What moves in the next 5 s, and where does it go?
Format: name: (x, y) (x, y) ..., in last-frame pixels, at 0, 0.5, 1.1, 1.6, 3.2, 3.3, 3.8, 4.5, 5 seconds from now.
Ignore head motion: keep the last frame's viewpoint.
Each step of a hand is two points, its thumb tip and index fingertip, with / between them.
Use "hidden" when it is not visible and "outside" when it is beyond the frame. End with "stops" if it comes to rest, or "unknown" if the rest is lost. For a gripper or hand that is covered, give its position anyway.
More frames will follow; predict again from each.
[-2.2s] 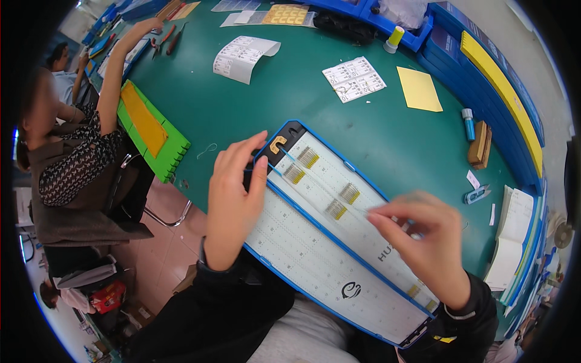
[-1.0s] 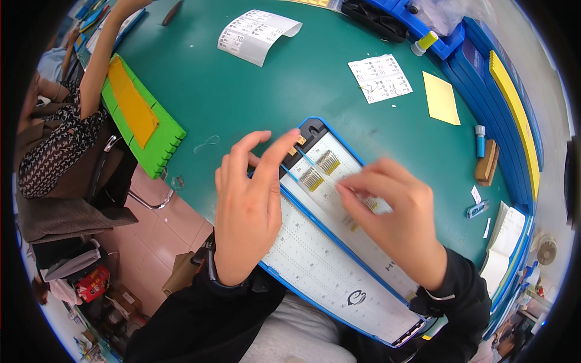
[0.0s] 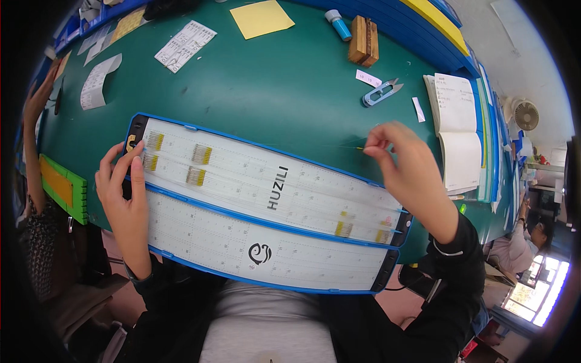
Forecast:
black-handled pliers: (436, 212) (436, 212) (436, 212) (417, 219) (412, 208) stops
gold fishing hook with clear line: (360, 149) (349, 206) stops
left hand: (136, 162)/(139, 147) (304, 239)/(299, 191) (322, 248)/(334, 207) (314, 246)/(330, 207) (299, 238)/(314, 206) (299, 237)/(312, 205) (300, 239)/(313, 205) stops
right hand: (372, 152)/(375, 150) (368, 205)/(371, 204) (430, 236)/(443, 197) (440, 226)/(454, 206) (484, 214)/(488, 213) (487, 213)/(493, 213) (488, 215)/(495, 213) (492, 223)/(493, 224) (492, 222)/(492, 224)

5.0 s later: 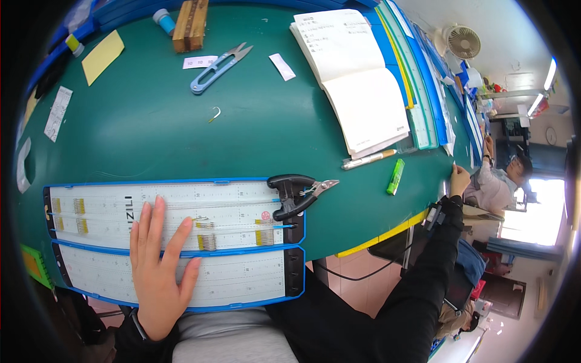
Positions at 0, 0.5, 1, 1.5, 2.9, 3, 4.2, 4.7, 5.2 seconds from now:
small white handwritten label: hidden (377, 255) (233, 324) (232, 314) stops
left hand: (186, 261)/(182, 225) (201, 298)/(187, 255) (229, 345)/(222, 302) (219, 332)/(213, 305) (221, 333)/(213, 298) stops
right hand: (455, 166)/(456, 168) (404, 238)/(399, 241) (252, 322)/(252, 326) (246, 337)/(236, 297) (238, 327)/(228, 292) (238, 327)/(229, 293) (246, 338)/(236, 299) (244, 335)/(236, 297) (240, 328)/(231, 298)

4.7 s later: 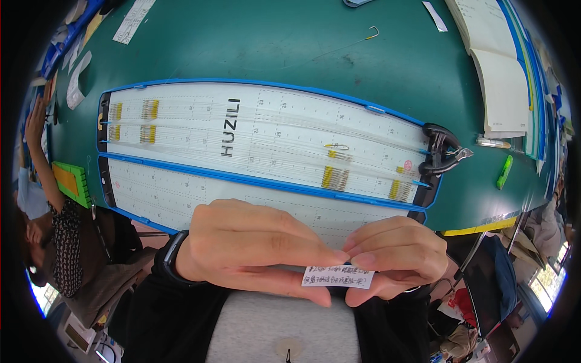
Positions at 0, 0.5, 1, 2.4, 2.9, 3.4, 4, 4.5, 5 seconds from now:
right hand: (341, 304)/(361, 256) (342, 295)/(357, 257) stops

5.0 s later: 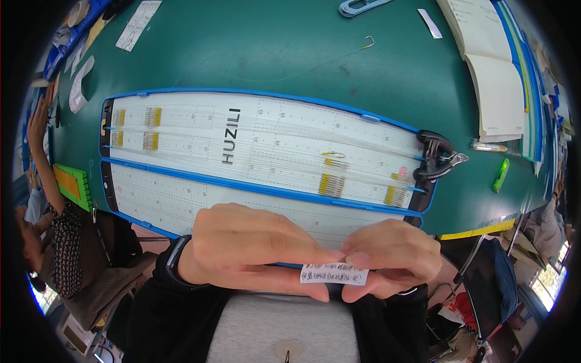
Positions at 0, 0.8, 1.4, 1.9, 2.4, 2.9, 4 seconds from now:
small white handwritten label: (334, 273) hidden hidden (310, 295) (326, 290) (343, 285) (337, 278)
left hand: (318, 292)/(336, 255) (284, 338)/(272, 307) (305, 294)/(306, 288) (304, 286)/(308, 282) (303, 324)/(301, 309) (345, 281)/(346, 280) (340, 276)/(345, 272)
right hand: (339, 290)/(356, 251) (370, 359)/(351, 237) (345, 344)/(336, 254) (469, 236)/(507, 189) unknown

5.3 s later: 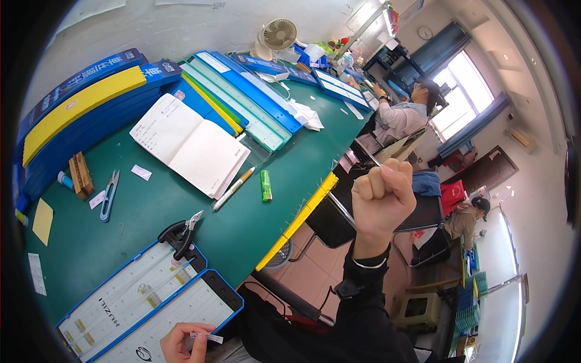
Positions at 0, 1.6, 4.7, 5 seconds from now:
small white handwritten label: (208, 338) (204, 338) (214, 344) (209, 313)
left hand: (203, 335)/(207, 332) (200, 334)/(205, 333) (205, 344)/(207, 336) (206, 326)/(199, 305)
right hand: (384, 171)/(396, 190) (290, 173)/(305, 188) (285, 179)/(299, 192) (310, 161)/(318, 172)

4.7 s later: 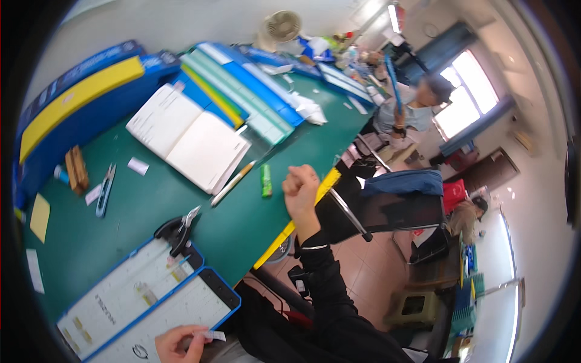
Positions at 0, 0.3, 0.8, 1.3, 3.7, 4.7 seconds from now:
small white handwritten label: (212, 336) (209, 304) (212, 311) (212, 313) (212, 312) hidden
left hand: (203, 335)/(205, 327) (204, 317)/(198, 295) (209, 327)/(199, 303) stops
right hand: (292, 169)/(306, 183) (318, 152)/(326, 164) (313, 155)/(325, 171) (313, 155)/(324, 168) (341, 181)/(306, 167) unknown

